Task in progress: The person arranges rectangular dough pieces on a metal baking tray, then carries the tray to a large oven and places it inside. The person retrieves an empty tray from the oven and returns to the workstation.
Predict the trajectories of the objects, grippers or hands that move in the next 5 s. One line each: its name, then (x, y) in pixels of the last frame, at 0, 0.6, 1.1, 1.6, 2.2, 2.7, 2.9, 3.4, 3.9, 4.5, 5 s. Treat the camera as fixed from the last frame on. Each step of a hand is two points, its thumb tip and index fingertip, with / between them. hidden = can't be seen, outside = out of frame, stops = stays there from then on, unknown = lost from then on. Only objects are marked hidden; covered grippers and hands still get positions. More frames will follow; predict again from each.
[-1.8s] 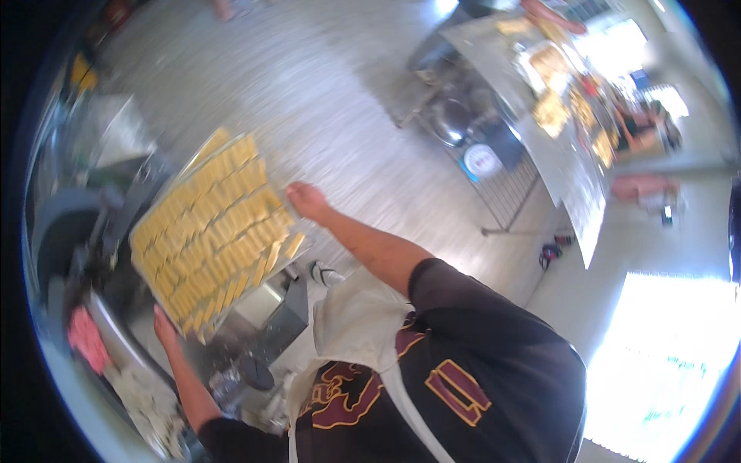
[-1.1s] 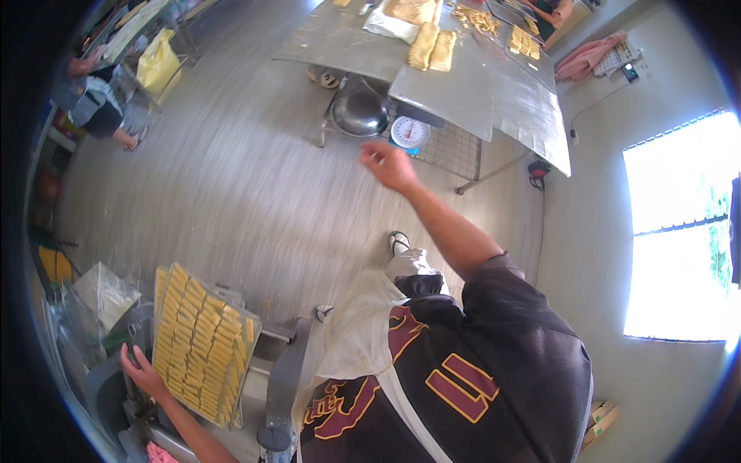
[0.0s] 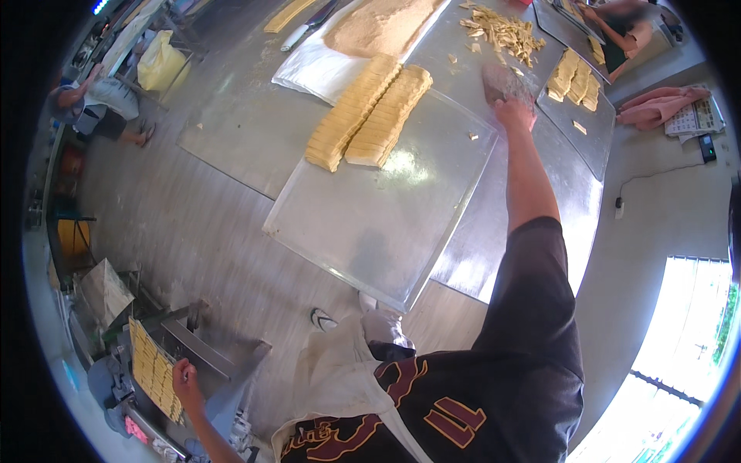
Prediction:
stacked baking trays of dough strips: (154, 370) (154, 370) (154, 370) (154, 370) (158, 381) (145, 375) (128, 354) (90, 244) (92, 94) (100, 100) (103, 103)
stained red pot holder: (507, 88) (525, 105) (174, 363) (167, 383) (143, 369) (126, 354) (106, 325) (78, 197) (94, 62) (110, 63) (112, 66)
left hand: (189, 368)/(183, 360) (189, 394)/(184, 387) (173, 437)/(169, 433) (162, 422)/(164, 421) (152, 405)/(156, 402) (141, 402)/(144, 400) (127, 389)/(131, 387) (79, 290)/(83, 289) (64, 123)/(69, 119) (71, 127)/(74, 123) (73, 132)/(77, 127)
right hand: (496, 105)/(505, 98) (537, 92)/(532, 91) (179, 355)/(167, 334) (166, 369)/(167, 366) (147, 361)/(149, 361) (132, 348)/(133, 347) (112, 320)/(113, 321) (83, 195)/(85, 197) (100, 59)/(102, 60) (110, 62)/(115, 61) (109, 68)/(116, 66)

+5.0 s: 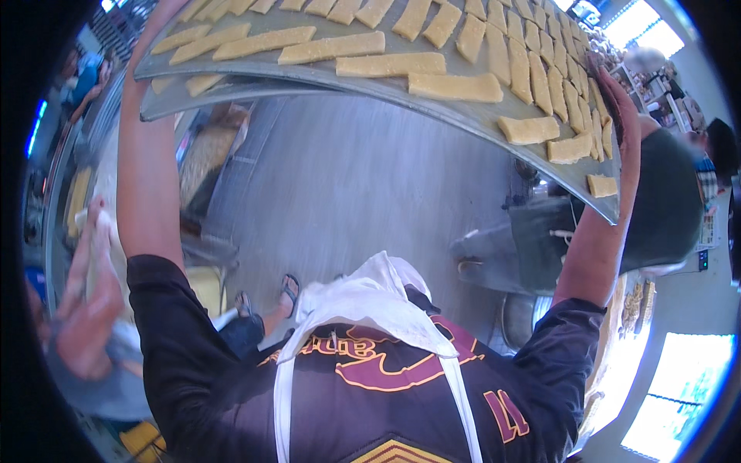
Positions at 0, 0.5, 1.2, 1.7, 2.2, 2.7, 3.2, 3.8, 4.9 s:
stacked baking trays of dough strips: (405, 29) (418, 22) (442, 6) (455, 34) (458, 70) (462, 22) (440, 12) (430, 1) (396, 21)
stained red pot holder: (597, 72) (606, 62) (619, 34) (622, 84) (617, 72) (613, 62) (612, 40) (617, 39) (605, 63)
right hand: (602, 70)/(581, 69) (614, 60)/(597, 58) (627, 33)/(616, 35) (618, 76)/(601, 71) (614, 91)/(596, 84) (624, 58)/(606, 55) (620, 40)/(604, 43) (624, 42)/(610, 42) (614, 68)/(600, 64)

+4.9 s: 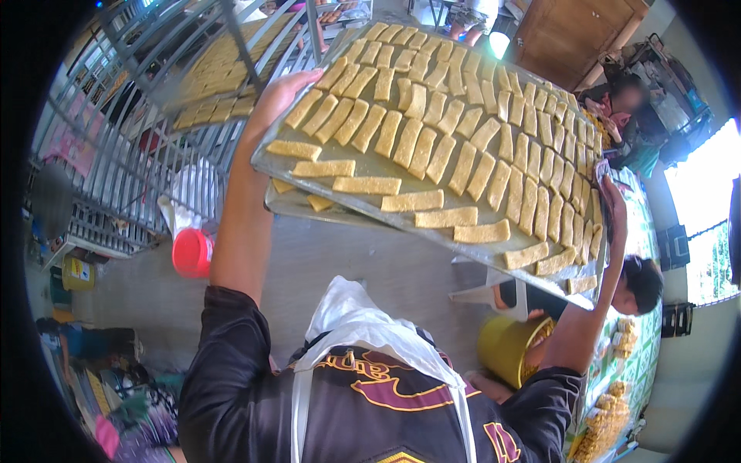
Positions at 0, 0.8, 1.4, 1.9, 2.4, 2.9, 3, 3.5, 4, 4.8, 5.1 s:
stacked baking trays of dough strips: (452, 145) (448, 131) (449, 122) (441, 129) (487, 111) (505, 97) (516, 95) (520, 92) (464, 101) (541, 97) (526, 90)
stained red pot holder: (603, 176) (608, 171) (603, 179) (608, 186) (615, 159) (613, 145) (616, 145) (617, 139) (607, 160) (626, 143) (626, 140)
left hand: (320, 71)/(334, 78) (310, 51)/(322, 55) (322, 50)/(337, 55) (312, 52)/(325, 57) (338, 34)/(351, 40) (349, 25)/(359, 29) (357, 18)/(368, 24) (353, 18)/(359, 23) (342, 32)/(353, 39) (370, 11)/(374, 21) (356, 12)/(356, 26)
right hand: (609, 181)/(600, 176) (614, 177)/(605, 173) (609, 173)/(597, 169) (614, 186)/(604, 181) (622, 160)/(612, 159) (621, 146)/(611, 147) (623, 143)/(614, 143) (626, 139)/(616, 138) (614, 156)/(607, 160) (630, 133)/(619, 130) (630, 132)/(619, 132)

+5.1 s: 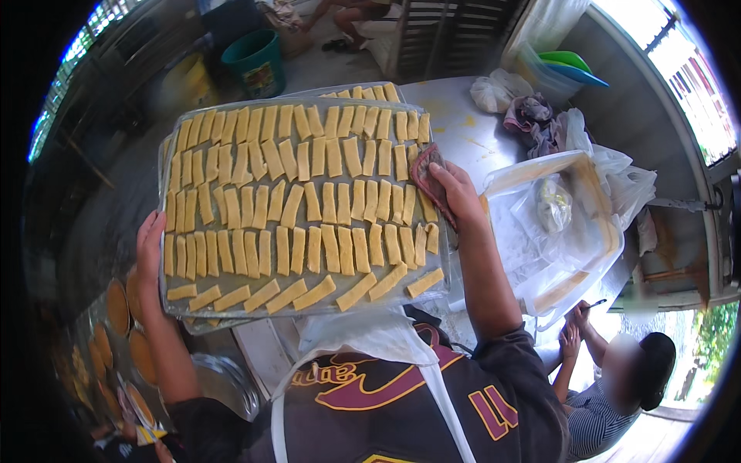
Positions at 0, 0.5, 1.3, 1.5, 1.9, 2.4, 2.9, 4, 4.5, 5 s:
stacked baking trays of dough strips: (301, 203) (313, 144) (352, 146) (360, 148) (421, 161) hidden hidden hidden hidden hidden
stained red pot holder: (430, 176) (429, 157) (457, 181) (473, 193) (543, 185) hidden hidden (131, 107) (84, 143) (48, 224)
left hand: (160, 214)/(168, 207) (200, 129)/(210, 132) (268, 103)/(270, 113) (276, 110)/(277, 118) (356, 118)/(341, 128) outside unknown
right hand: (433, 165)/(422, 167) (431, 149)/(422, 150) (462, 182)/(459, 186) (479, 191)/(477, 195) (565, 176)/(563, 177) (446, 41)/(442, 40) (315, 4)/(299, 15) (132, 73)/(118, 101) (82, 119)/(74, 149) unknown

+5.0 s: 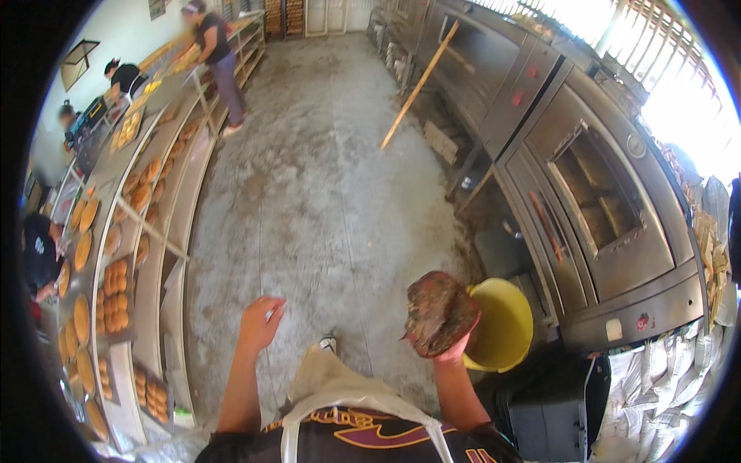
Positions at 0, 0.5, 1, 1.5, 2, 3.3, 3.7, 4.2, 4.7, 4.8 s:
stained red pot holder: (440, 314) (416, 234) (413, 173) (396, 113) (398, 86) (416, 41) (420, 35) (424, 33) (429, 21) (431, 15)
left hand: (280, 312)/(281, 305) (273, 233)/(273, 221) (289, 178)/(288, 159) (286, 138)/(284, 122) (306, 39)/(307, 30) outside outside stops
right hand: (482, 311)/(447, 288) (448, 227)/(417, 212) (436, 169)/(415, 160) (412, 105)/(395, 99) (414, 82)/(400, 76) (427, 40)/(421, 37) (429, 35)/(428, 31) (430, 33)/(431, 29) (436, 19)/(437, 16) (440, 12)/(439, 9)

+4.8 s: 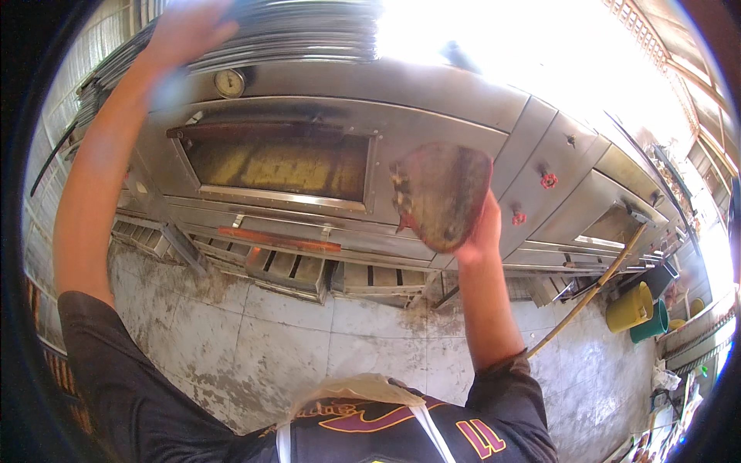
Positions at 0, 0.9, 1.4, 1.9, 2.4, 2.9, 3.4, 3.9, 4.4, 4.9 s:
stained red pot holder: (442, 196) (468, 45) (491, 90) (504, 114) (512, 133) (518, 148) (513, 306) (543, 403) (571, 437) (601, 457)
stack of empty metal baking trays: (292, 12) (303, 17) (318, 28) (328, 51) (353, 128) (450, 85) (507, 231) (571, 334) (608, 391) (627, 408)
left hand: (221, 29)/outside (215, 29)/outside (170, 30)/outside (183, 38)/(201, 14) (228, 51)/(250, 39) (398, 43)/(405, 43) (468, 173)/(478, 175) (556, 270)/(560, 273) (606, 323)/(599, 334) (626, 350)/(618, 356)
right hand: (480, 173)/(449, 157) (443, 29)/(434, 32) (529, 33)/(489, 27) (522, 27)/(487, 12) (533, 101)/(513, 91) (512, 137)/(518, 136) (513, 288)/(523, 294) (547, 382)/(551, 399) (585, 426)/(577, 447) (610, 449)/(603, 462)

